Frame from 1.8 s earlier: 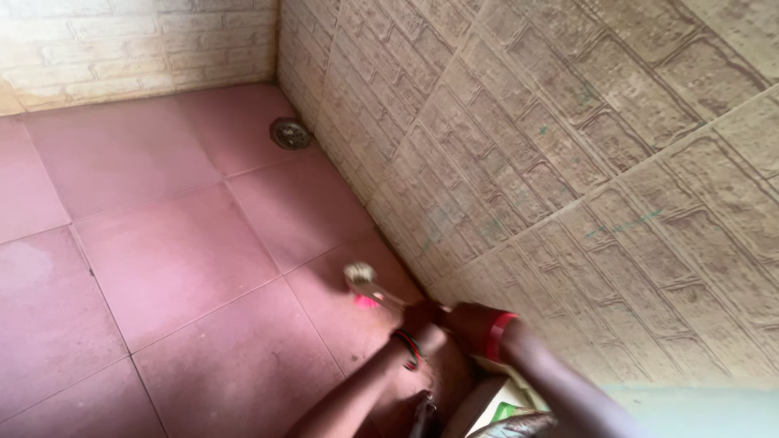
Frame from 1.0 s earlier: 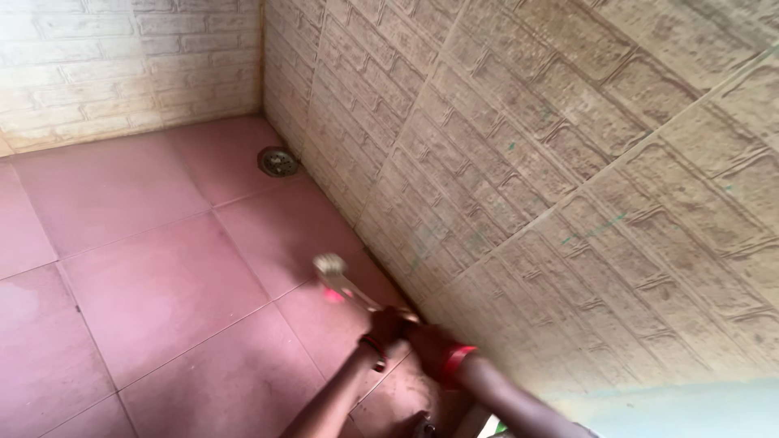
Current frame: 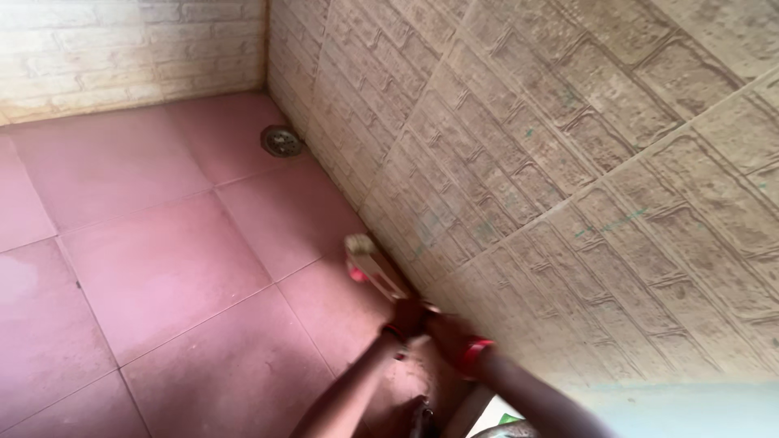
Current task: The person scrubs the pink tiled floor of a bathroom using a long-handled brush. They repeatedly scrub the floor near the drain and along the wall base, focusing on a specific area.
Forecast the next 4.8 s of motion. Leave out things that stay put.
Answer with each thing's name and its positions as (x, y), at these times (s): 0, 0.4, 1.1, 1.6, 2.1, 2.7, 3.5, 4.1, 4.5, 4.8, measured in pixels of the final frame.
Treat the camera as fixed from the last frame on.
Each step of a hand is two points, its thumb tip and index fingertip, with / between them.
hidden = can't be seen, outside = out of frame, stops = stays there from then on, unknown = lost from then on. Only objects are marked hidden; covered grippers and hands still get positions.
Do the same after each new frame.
long-handled beige scrub brush with white and pink bristles: (385, 277) (382, 261) (396, 283) (389, 263) (372, 268) (351, 274) (391, 322) (399, 319) (383, 274) (394, 295)
left hand: (437, 324)/(436, 321) (436, 313)/(438, 303) (460, 317)/(459, 312) (449, 301)/(447, 297) (432, 300)/(431, 295) (422, 306)/(419, 304) (443, 332)/(445, 326) (453, 339)/(459, 331) (435, 306)/(433, 300) (448, 320)/(448, 316)
right hand: (440, 337)/(439, 334) (428, 312)/(427, 312) (461, 319)/(452, 314) (463, 321)/(451, 313) (442, 310)/(428, 300) (425, 321)/(424, 318) (470, 336)/(453, 334) (464, 337)/(458, 338) (439, 309)/(434, 308) (459, 326)/(452, 327)

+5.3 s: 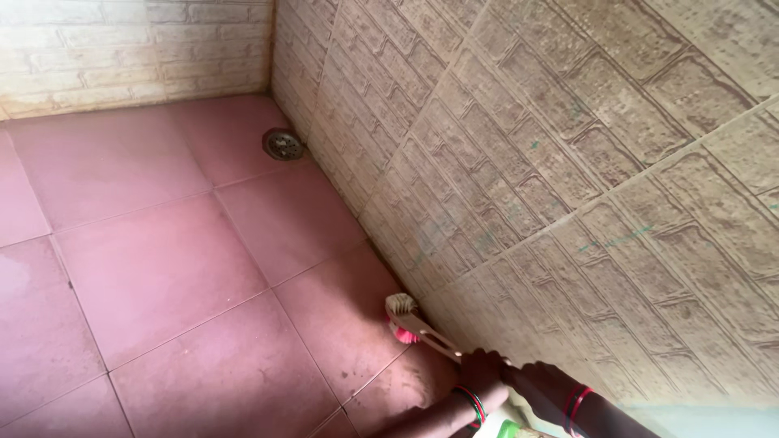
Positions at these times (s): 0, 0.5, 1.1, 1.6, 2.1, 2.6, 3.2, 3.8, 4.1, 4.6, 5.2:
long-handled beige scrub brush with white and pink bristles: (435, 338) (400, 302) (382, 287) (356, 267) (320, 263) (252, 282) (249, 261) (269, 270) (245, 247) (232, 262) (221, 263)
left hand: (493, 374)/(496, 368) (468, 335)/(465, 331) (436, 318)/(435, 311) (413, 308)/(412, 306) (361, 299)/(363, 287) (271, 334)/(276, 298) (232, 333)/(243, 298) (308, 298)/(299, 278) (284, 276)/(283, 271) (265, 301)/(267, 293) (248, 304)/(256, 293)
right hand: (526, 383)/(500, 372) (473, 340)/(470, 342) (454, 328)/(447, 326) (417, 315)/(417, 314) (364, 308)/(362, 307) (300, 325)/(298, 321) (294, 302)/(296, 303) (322, 297)/(314, 293) (289, 285)/(288, 283) (254, 324)/(267, 306) (233, 319)/(241, 308)

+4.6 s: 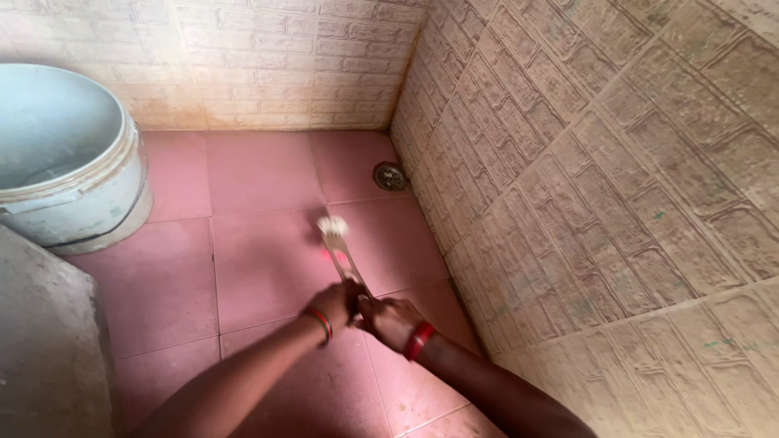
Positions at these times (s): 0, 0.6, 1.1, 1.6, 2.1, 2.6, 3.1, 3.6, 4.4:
long-handled beige scrub brush with white and pink bristles: (346, 265) (335, 264) (335, 267) (351, 283) (349, 274) (346, 288) (349, 280) (357, 269) (355, 277)
left hand: (363, 308)/(365, 301) (346, 307)/(354, 299) (358, 307)/(362, 301) (363, 319)/(374, 314) (363, 319)/(368, 314) (366, 326)/(367, 321) (360, 307)/(366, 303) (367, 308)/(373, 296) (361, 311)/(362, 311)
right hand: (353, 325)/(366, 313) (336, 315)/(343, 308) (351, 323)/(358, 319) (364, 334)/(369, 330) (357, 323)/(366, 315) (361, 342)/(379, 326) (369, 332)/(373, 316) (363, 304)/(373, 305) (361, 303)/(373, 311)

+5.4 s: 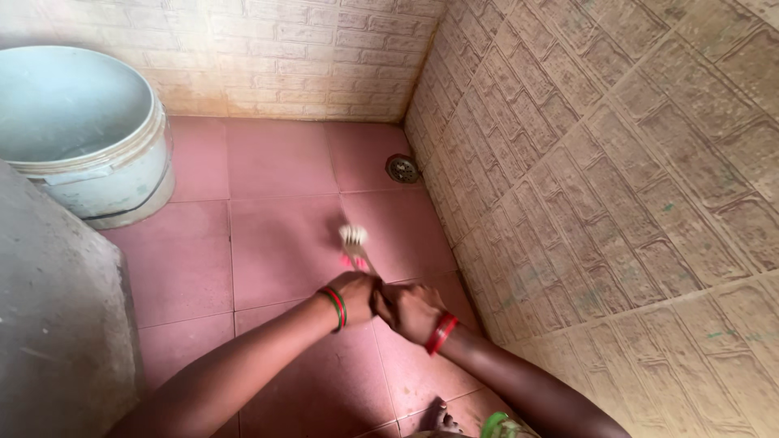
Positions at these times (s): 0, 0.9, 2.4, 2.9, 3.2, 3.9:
long-handled beige scrub brush with white and pink bristles: (365, 265) (339, 235) (404, 285) (342, 280) (391, 275) (441, 262)
left hand: (376, 299)/(372, 303) (351, 284)/(355, 277) (388, 320)/(387, 315) (374, 301)/(372, 302) (408, 303)/(405, 304) unknown
right hand: (374, 297)/(386, 301) (343, 282)/(354, 285) (371, 315)/(386, 317) (390, 301)/(399, 307) (406, 300)/(415, 302) (447, 283)/(458, 291)

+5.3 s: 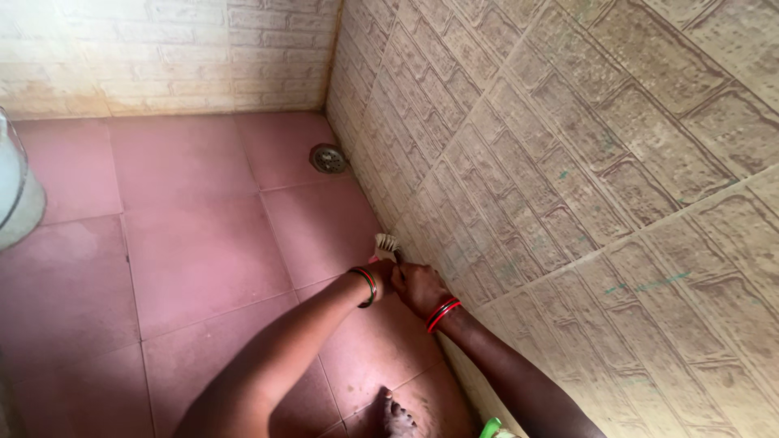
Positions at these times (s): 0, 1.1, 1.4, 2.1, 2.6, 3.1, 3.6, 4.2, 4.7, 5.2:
long-handled beige scrub brush with white and pink bristles: (387, 255) (380, 266) (373, 223) (342, 219) (319, 221) (302, 218) (280, 220) (318, 226) (362, 253) (323, 236)
left hand: (394, 284)/(390, 281) (400, 295)/(397, 292) (390, 259)/(390, 256) (355, 263)/(358, 261) (333, 266)/(339, 263) (323, 261)/(324, 260) (311, 264)/(310, 265) (332, 269)/(330, 266) (347, 291)/(355, 285) (336, 297)/(345, 287)
right hand: (392, 270)/(400, 278) (394, 295)/(404, 297) (388, 257)/(394, 261) (351, 263)/(358, 267) (332, 263)/(340, 270) (323, 262)/(330, 266) (304, 263)/(310, 265) (309, 277)/(316, 279) (341, 301)/(344, 302) (319, 298)/(321, 300)

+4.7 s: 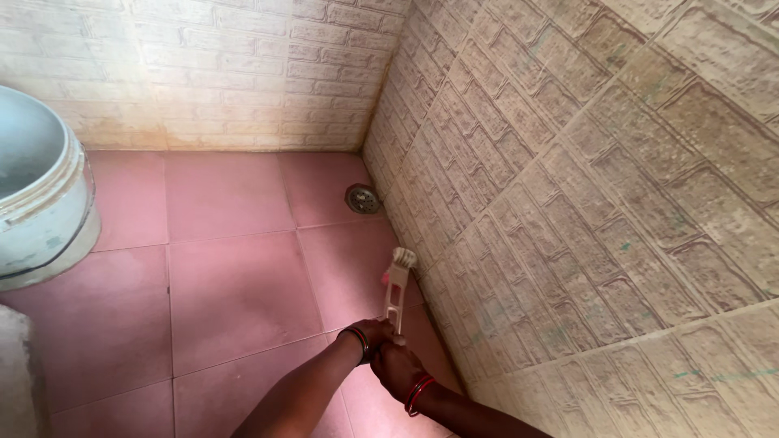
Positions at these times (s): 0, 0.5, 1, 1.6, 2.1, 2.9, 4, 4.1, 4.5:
long-handled beige scrub brush with white and pink bristles: (394, 296) (357, 275) (307, 269) (301, 270) (330, 288) (292, 244) (356, 271) (312, 249) (305, 249)
left hand: (374, 332)/(382, 327) (363, 339)/(372, 329) (316, 331)/(325, 327) (298, 341)/(311, 335) (307, 364)/(329, 353) (299, 301)/(314, 300) (324, 336)/(346, 327) (293, 324)/(318, 308) (310, 311)/(325, 303)
right hand: (371, 346)/(374, 347) (350, 340)/(351, 342) (312, 338)/(315, 342) (289, 349)/(292, 352) (296, 368)/(300, 371) (280, 319)/(287, 324) (313, 334)/(316, 337) (282, 320)/(288, 323) (297, 319)/(304, 325)

